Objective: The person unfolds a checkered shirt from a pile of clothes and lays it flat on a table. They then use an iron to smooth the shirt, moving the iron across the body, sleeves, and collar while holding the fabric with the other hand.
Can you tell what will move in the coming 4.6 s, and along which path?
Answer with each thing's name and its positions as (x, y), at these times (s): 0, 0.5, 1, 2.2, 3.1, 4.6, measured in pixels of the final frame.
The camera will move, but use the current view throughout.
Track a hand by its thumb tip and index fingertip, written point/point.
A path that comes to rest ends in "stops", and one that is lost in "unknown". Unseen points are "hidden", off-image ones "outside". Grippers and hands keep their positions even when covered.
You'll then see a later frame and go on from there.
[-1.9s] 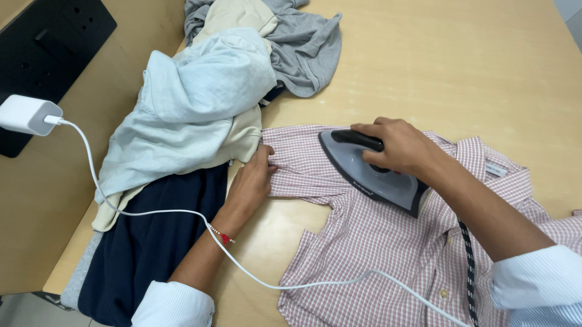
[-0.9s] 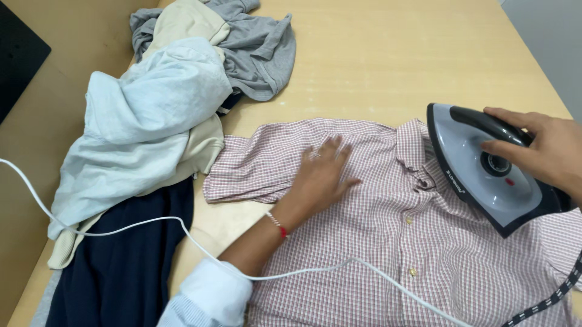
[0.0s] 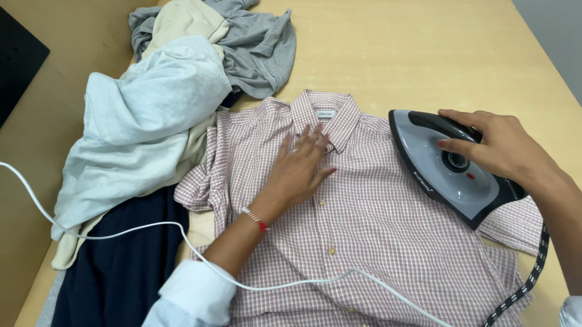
pink checkered shirt: (346, 223) (345, 218) (343, 218) (330, 235) (421, 114) (350, 161)
gray and black iron: (453, 163) (465, 173) (406, 171) (511, 174) hidden (521, 161)
left hand: (334, 168)/(325, 136) (361, 129)/(350, 106) (345, 161)/(336, 132) (280, 163)/(284, 172) (262, 6)/outside (286, 251)/(301, 217)
right hand: (442, 148)/(452, 120) (452, 159)/(461, 129) (394, 148)/(394, 122) (453, 162)/(488, 114) (446, 205)/(471, 142) (371, 186)/(375, 151)

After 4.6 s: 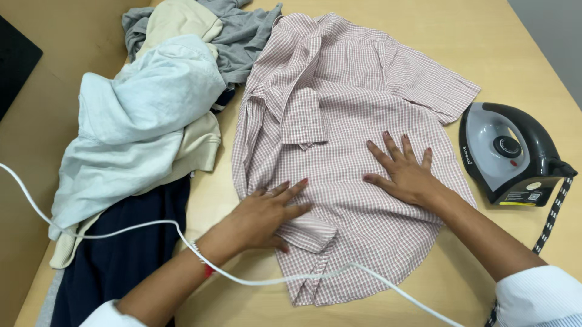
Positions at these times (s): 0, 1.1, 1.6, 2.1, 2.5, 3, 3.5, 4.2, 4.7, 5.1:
gray and black iron: (509, 154) (509, 154) (509, 154) (509, 154) (509, 154) (509, 154) (559, 154) (431, 192) (408, 196) (405, 180)
left hand: (284, 242)/(298, 209) (260, 103)/(262, 91) (241, 79)/(235, 39) (287, 139)/(271, 108) (309, 186)/(302, 143) (375, 268)/(392, 211) (370, 281)/(391, 227) (368, 310)/(383, 272) (321, 204)/(308, 162) (310, 204)/(293, 162)
right hand: (366, 179)/(370, 145) (415, 100)/(406, 98) (402, 99)/(412, 73) (364, 126)/(374, 98) (367, 162)/(374, 128) (481, 131)/(519, 83) (554, 148)/(579, 107) (426, 191)/(418, 163) (406, 194)/(394, 164) (400, 169)/(399, 144)

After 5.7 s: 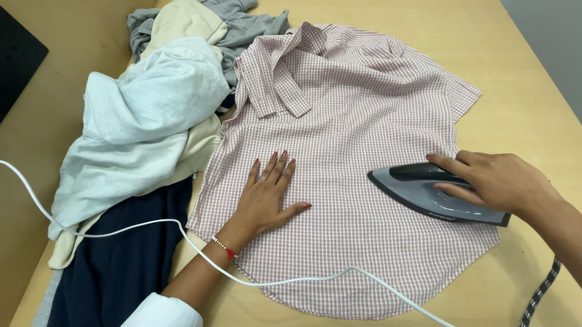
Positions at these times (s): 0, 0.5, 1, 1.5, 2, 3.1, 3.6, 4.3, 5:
gray and black iron: (436, 192) (428, 211) (415, 224) (389, 220) (416, 221) (316, 177) (283, 172) (281, 182) (376, 203)
left hand: (310, 206)/(292, 161) (309, 204)/(290, 160) (307, 204)/(290, 161) (305, 206)/(288, 161) (301, 210)/(287, 161) (234, 166)/(239, 145) (225, 170)/(233, 143) (223, 178)/(227, 145) (251, 175)/(237, 150)
right hand: (440, 182)/(438, 154) (450, 217)/(426, 181) (430, 233)/(405, 200) (404, 227)/(383, 197) (434, 226)/(416, 195) (299, 171)/(301, 147) (271, 160)/(281, 142) (266, 176)/(269, 149) (369, 185)/(378, 165)

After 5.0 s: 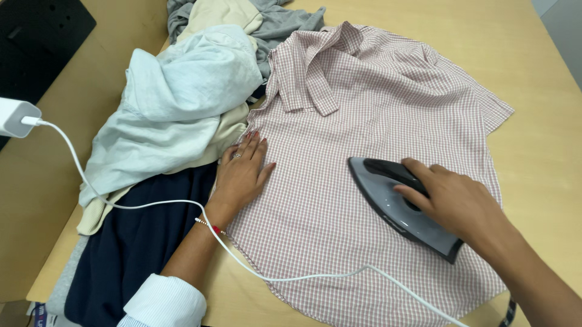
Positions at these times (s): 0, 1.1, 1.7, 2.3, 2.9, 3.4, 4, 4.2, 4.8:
pink checkered shirt: (364, 173) (364, 173) (364, 173) (361, 176) (362, 164) (358, 168) (365, 156) (366, 151) (373, 164)
gray and black iron: (405, 204) (457, 168) (464, 199) (457, 235) (444, 221) (438, 228) (426, 166) (434, 148) (435, 184)
left hand: (275, 164)/(263, 138) (390, 217)/(382, 171) (387, 218)/(378, 175) (371, 168)/(366, 141) (373, 146)/(370, 118) (368, 156)/(364, 125) (392, 266)/(398, 215) (394, 283)/(406, 231) (410, 286)/(426, 257)
right hand: (396, 187)/(406, 168) (450, 140)/(469, 138) (458, 174)/(472, 172) (451, 218)/(462, 198) (440, 216)/(443, 187) (436, 226)/(435, 199) (421, 144)/(434, 132) (424, 128)/(440, 124) (428, 162)/(445, 154)

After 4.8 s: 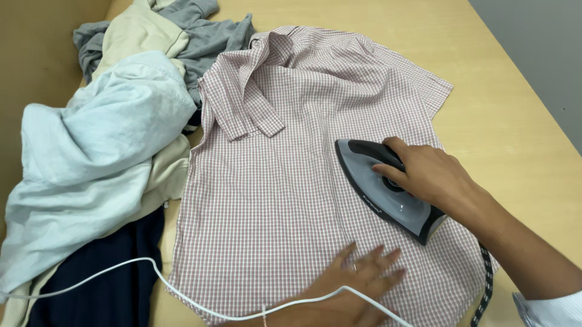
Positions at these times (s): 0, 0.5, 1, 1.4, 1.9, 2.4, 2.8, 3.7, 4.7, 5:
gray and black iron: (389, 186) (363, 163) (343, 185) (307, 192) (292, 186) (396, 171) (390, 158) (412, 240) (410, 193) (424, 169)
left hand: (386, 299)/(396, 263) (385, 294)/(379, 236) (275, 206)/(260, 177) (250, 204)/(216, 165) (252, 209)/(207, 165) (253, 207)/(216, 166) (342, 210)/(326, 167) (324, 195)/(324, 167) (359, 279)/(364, 235) (356, 282)/(368, 246)
right hand: (377, 166)/(392, 153) (348, 148)/(359, 127) (329, 173)/(336, 150) (289, 183)/(298, 161) (271, 179)/(281, 153) (378, 157)/(390, 146) (371, 139)/(386, 131) (411, 254)/(403, 215) (398, 185)/(401, 157) (411, 151)/(426, 141)

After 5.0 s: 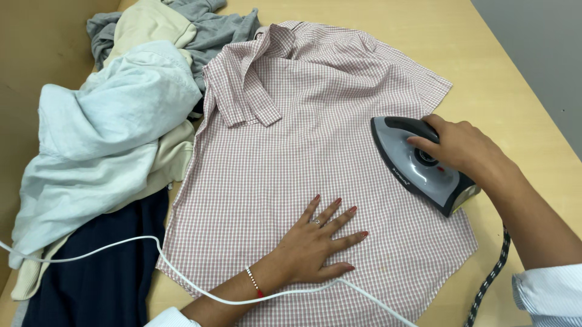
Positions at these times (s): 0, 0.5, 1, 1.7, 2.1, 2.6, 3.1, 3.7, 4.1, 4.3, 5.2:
gray and black iron: (422, 162) (439, 178) (380, 159) (399, 252) (406, 228) (391, 188) (392, 164) (417, 191) (412, 187) (395, 173) (450, 172)
left hand: (353, 270)/(366, 236) (364, 258)/(367, 217) (361, 266)/(378, 244) (321, 172)/(323, 149) (326, 187)/(326, 162) (339, 237)/(321, 184) (338, 237)/(319, 185) (337, 243)/(319, 192) (338, 248)/(322, 195) (338, 249)/(323, 197) (350, 247)/(333, 194)
right hand: (410, 143)/(425, 135) (428, 159)/(446, 151) (364, 143)/(379, 135) (413, 277)/(393, 237) (401, 233)/(398, 202) (379, 182)/(380, 156) (379, 152)/(388, 134) (403, 182)/(408, 164) (400, 179)/(410, 161) (381, 160)/(393, 145) (442, 153)/(464, 149)

